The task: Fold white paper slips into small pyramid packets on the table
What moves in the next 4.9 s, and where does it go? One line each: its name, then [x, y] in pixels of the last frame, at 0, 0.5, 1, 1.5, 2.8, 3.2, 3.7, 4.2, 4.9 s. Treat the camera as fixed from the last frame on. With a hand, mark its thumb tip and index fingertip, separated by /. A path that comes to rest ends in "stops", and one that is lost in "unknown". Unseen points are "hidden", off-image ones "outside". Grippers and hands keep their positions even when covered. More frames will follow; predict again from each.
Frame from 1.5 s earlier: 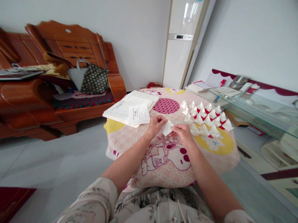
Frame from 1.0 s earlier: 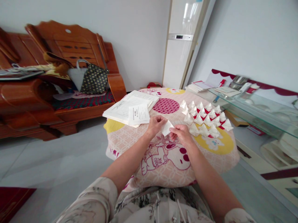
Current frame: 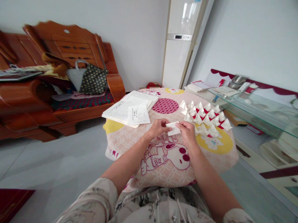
folded white paper slip: [173, 128] [174, 129] [174, 128] [174, 128] [167, 127] [170, 131] [171, 136] stops
left hand: [174, 129]/[170, 128] [173, 123]/[168, 129] [173, 125]/[169, 130] [175, 129]/[172, 132] [165, 122]/[161, 128] [166, 132]/[169, 132] [166, 142]/[170, 142] [168, 138]/[170, 141] [163, 136]/[166, 135]
right hand: [176, 124]/[176, 127] [177, 124]/[177, 127] [177, 123]/[178, 127] [177, 123]/[178, 126] [171, 132]/[172, 135] [167, 136]/[168, 138] [177, 138]/[175, 140] [172, 139]/[171, 142] [173, 135]/[173, 138]

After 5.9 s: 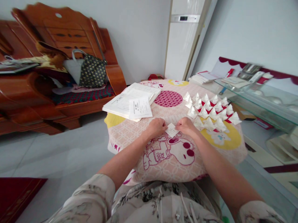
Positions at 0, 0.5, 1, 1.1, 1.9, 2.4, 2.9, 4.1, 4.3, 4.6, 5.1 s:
folded white paper slip: [172, 130] [172, 130] [174, 129] [174, 129] [174, 129] [172, 126] [172, 124] [171, 126] [172, 132] [178, 129] [180, 129]
left hand: [166, 126]/[164, 128] [171, 125]/[169, 125] [178, 123]/[172, 123] [177, 122]/[171, 123] [179, 121]/[173, 124] [174, 117]/[169, 121] [173, 116]/[168, 119] [173, 118]/[169, 121] [176, 123]/[172, 125] [175, 122]/[172, 128] [174, 127]/[170, 129]
right hand: [177, 128]/[178, 130] [176, 127]/[176, 129] [177, 123]/[178, 126] [177, 123]/[179, 126] [177, 123]/[179, 126] [177, 122]/[178, 124] [176, 122]/[177, 125] [178, 122]/[178, 127] [175, 126]/[179, 130] [180, 124]/[182, 128] [181, 125]/[185, 128]

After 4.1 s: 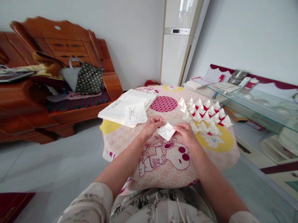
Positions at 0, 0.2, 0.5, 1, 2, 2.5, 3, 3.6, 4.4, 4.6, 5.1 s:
folded white paper slip: [166, 131] [167, 137] [172, 133] [174, 134] [174, 132] [172, 132] [170, 134] [168, 130] [170, 130] [170, 132] [168, 132]
left hand: [167, 124]/[164, 126] [170, 128]/[166, 130] [170, 127]/[167, 133] [168, 132]/[165, 134] [169, 128]/[168, 131] [172, 129]/[168, 131] [172, 133]/[168, 135] [170, 130]/[169, 131] [167, 125]/[166, 125] [167, 126]/[167, 126] [166, 128]/[166, 124]
right hand: [172, 127]/[173, 132] [169, 131]/[173, 135] [175, 129]/[177, 133] [176, 129]/[179, 133] [176, 127]/[178, 130] [174, 128]/[177, 131] [171, 129]/[174, 133] [172, 128]/[175, 135] [174, 125]/[171, 129] [171, 128]/[167, 134] [172, 128]/[174, 134]

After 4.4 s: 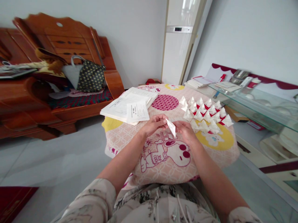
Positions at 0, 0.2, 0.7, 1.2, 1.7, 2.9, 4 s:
folded white paper slip: [171, 128] [171, 129] [169, 130] [166, 134] [166, 135] [167, 132] [166, 132]
left hand: [169, 122]/[167, 123] [168, 124]/[168, 124] [167, 126]/[167, 122] [163, 131]/[166, 129] [158, 134]/[164, 134] [163, 131]/[160, 134] [163, 132]/[162, 132]
right hand: [175, 123]/[172, 127] [172, 126]/[168, 132] [173, 126]/[175, 131] [172, 133]/[174, 135] [171, 139]/[169, 141] [171, 132]/[173, 136] [171, 132]/[171, 135]

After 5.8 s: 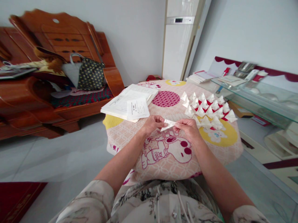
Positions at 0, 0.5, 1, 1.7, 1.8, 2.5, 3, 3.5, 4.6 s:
left hand: [169, 125]/[164, 125] [170, 124]/[168, 129] [169, 133]/[167, 136] [173, 128]/[170, 132] [173, 128]/[170, 132] [172, 129]/[169, 132] [173, 127]/[169, 131] [171, 122]/[165, 129] [168, 118]/[165, 126]

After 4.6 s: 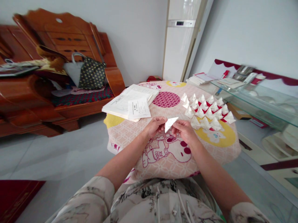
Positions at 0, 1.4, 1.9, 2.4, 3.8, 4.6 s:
left hand: [168, 118]/[165, 126] [169, 118]/[167, 125] [170, 118]/[168, 126] [171, 121]/[171, 127] [170, 124]/[168, 130] [172, 124]/[168, 126]

